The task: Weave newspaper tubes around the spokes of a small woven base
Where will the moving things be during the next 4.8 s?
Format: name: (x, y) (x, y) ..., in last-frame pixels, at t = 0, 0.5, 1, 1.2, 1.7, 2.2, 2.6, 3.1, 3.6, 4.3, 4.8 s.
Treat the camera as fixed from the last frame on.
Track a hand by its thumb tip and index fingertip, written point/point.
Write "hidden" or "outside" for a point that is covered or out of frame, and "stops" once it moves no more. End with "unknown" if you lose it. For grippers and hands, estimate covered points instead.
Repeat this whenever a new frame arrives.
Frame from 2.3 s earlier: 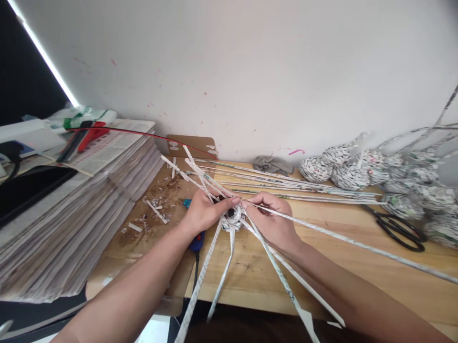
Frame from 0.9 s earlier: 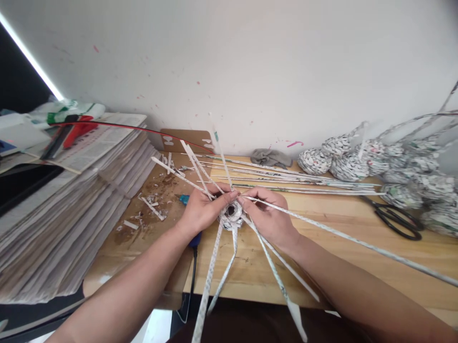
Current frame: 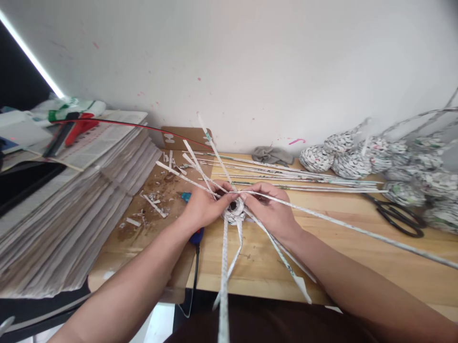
small woven newspaper base with spokes: (235, 211) (235, 211) (231, 212) (231, 210) (234, 204) (253, 207) (265, 207) (264, 204) (265, 209) (268, 213) (270, 212)
left hand: (240, 195)/(236, 197) (242, 194)/(239, 195) (241, 191)/(236, 194) (238, 189)/(234, 191) (237, 182)/(234, 184) (252, 189)/(250, 191) (265, 188)/(264, 188) (265, 190)/(267, 188) (262, 191)/(260, 190) (273, 200)/(268, 194) (274, 213)/(280, 202)
right hand: (240, 195)/(243, 195) (241, 195)/(241, 192) (244, 201)/(243, 191) (248, 198)/(242, 190) (243, 194)/(242, 187) (263, 188)/(260, 185) (271, 205)/(273, 190) (271, 190)/(270, 194) (267, 190)/(268, 194) (270, 192)/(269, 194) (272, 193)/(271, 194)

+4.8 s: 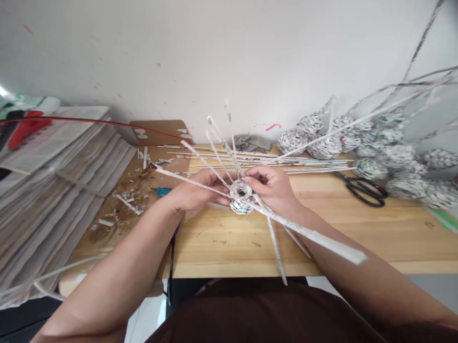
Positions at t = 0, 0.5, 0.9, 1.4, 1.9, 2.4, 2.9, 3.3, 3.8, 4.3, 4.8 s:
small woven newspaper base with spokes: (241, 197) (236, 200) (235, 202) (239, 200) (239, 197) (241, 199) (240, 203) (241, 203) (240, 206) (242, 208) (248, 207)
left hand: (241, 197)/(249, 186) (240, 192)/(241, 186) (237, 185)/(239, 184) (242, 183)/(244, 175) (245, 195)/(250, 180) (252, 199)/(250, 177) (244, 187)/(243, 179) (241, 188)/(242, 182) (246, 188)/(237, 186) (246, 190)/(238, 187) (248, 184)/(240, 181)
right hand: (243, 178)/(244, 179) (240, 181)/(239, 181) (238, 184)/(238, 182) (242, 178)/(245, 178) (242, 174)/(248, 174) (242, 177)/(248, 177) (239, 180)/(244, 183) (238, 181)/(240, 183) (238, 183)/(241, 182) (242, 181)/(244, 183) (251, 178)/(254, 171)

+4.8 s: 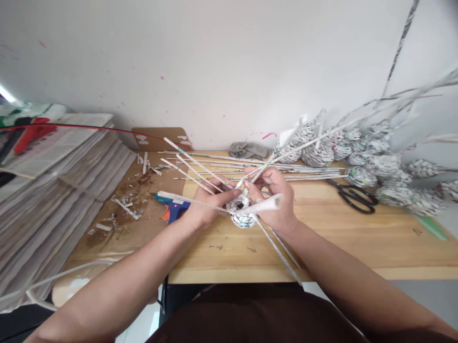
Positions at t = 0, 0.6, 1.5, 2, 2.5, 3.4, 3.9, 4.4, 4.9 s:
small woven newspaper base with spokes: (243, 212) (242, 214) (237, 221) (236, 220) (235, 220) (235, 221) (237, 223) (239, 224) (230, 202)
left hand: (244, 191)/(236, 188) (243, 194)/(242, 195) (242, 203)/(240, 198) (244, 196)/(238, 197) (244, 199)/(234, 203) (248, 202)/(241, 203) (248, 209)/(244, 206) (245, 204)/(237, 206) (231, 182)/(223, 187)
right hand: (246, 185)/(249, 178) (243, 179)/(249, 184) (242, 208)/(244, 204) (241, 210)/(245, 203) (244, 208)/(242, 197) (246, 207)/(249, 211) (242, 198)/(249, 200) (240, 190)/(244, 194) (252, 181)/(242, 187)

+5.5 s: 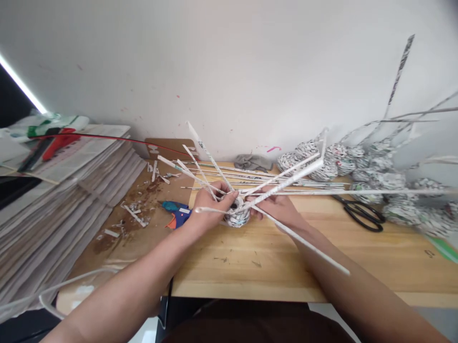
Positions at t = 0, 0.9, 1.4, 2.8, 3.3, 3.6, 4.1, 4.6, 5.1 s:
small woven newspaper base with spokes: (238, 212) (237, 214) (240, 215) (242, 221) stops
left hand: (239, 193)/(231, 199) (239, 195)/(232, 200) (246, 201)/(237, 202) (247, 202)/(239, 202) (247, 205)/(241, 201) (248, 205)/(243, 200) (247, 203)/(242, 203) (246, 204)/(244, 204) (250, 205)/(243, 201)
right hand: (245, 200)/(245, 200) (242, 199)/(244, 200) (244, 198)/(247, 201) (243, 200)/(244, 204) (243, 202)/(243, 204) (245, 200)/(245, 203) (245, 197)/(252, 201) (251, 185)/(248, 199) (244, 202)/(244, 198)

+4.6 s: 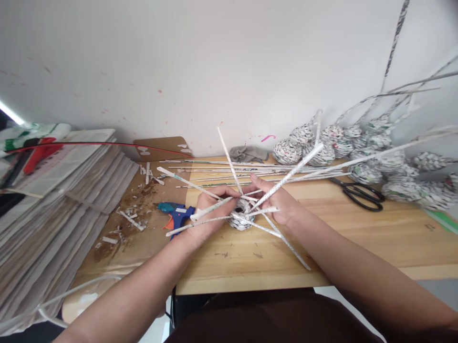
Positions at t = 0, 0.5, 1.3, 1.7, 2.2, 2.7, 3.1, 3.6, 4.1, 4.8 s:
small woven newspaper base with spokes: (242, 214) (242, 216) (238, 209) (241, 211) (232, 204) (191, 182) (194, 186) (186, 178) (180, 170) (176, 175)
blue hot glue gun: (178, 214) (178, 214) (178, 214) (178, 214) (178, 214) (178, 214) (178, 214) (178, 214) (177, 217) (218, 177)
left hand: (242, 197)/(240, 198) (246, 198)/(239, 195) (238, 194)/(232, 199) (243, 193)/(238, 195) (223, 182)/(221, 184) (171, 160)/(180, 160) (190, 166)/(189, 166) (182, 161)/(184, 163) (160, 151)/(166, 154) (152, 153)/(165, 152)
right hand: (245, 177)/(244, 192) (240, 196)/(240, 191) (238, 199)/(241, 187) (241, 192)/(245, 185) (239, 191)/(244, 199) (204, 218)/(202, 218) (193, 170)/(201, 169) (204, 166)/(208, 176) (164, 232)/(180, 232) (197, 198)/(211, 190)

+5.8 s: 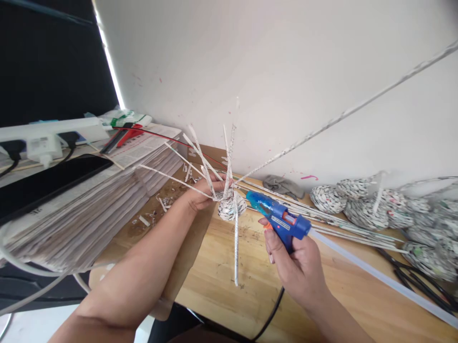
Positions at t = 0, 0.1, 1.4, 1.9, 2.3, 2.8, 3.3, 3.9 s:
small woven newspaper base with spokes: (231, 205) (232, 205) (232, 207) (230, 208) (228, 203) (212, 192) stops
blue hot glue gun: (283, 221) (284, 222) hidden (273, 222) (282, 218) (249, 227) (199, 218) (195, 219)
left hand: (236, 184)/(232, 185) (236, 185)/(231, 185) (238, 188)/(237, 189) (238, 188)/(235, 190) (233, 183)/(228, 185) (212, 170)/(209, 172) (209, 167)/(206, 171) (212, 171)/(209, 172)

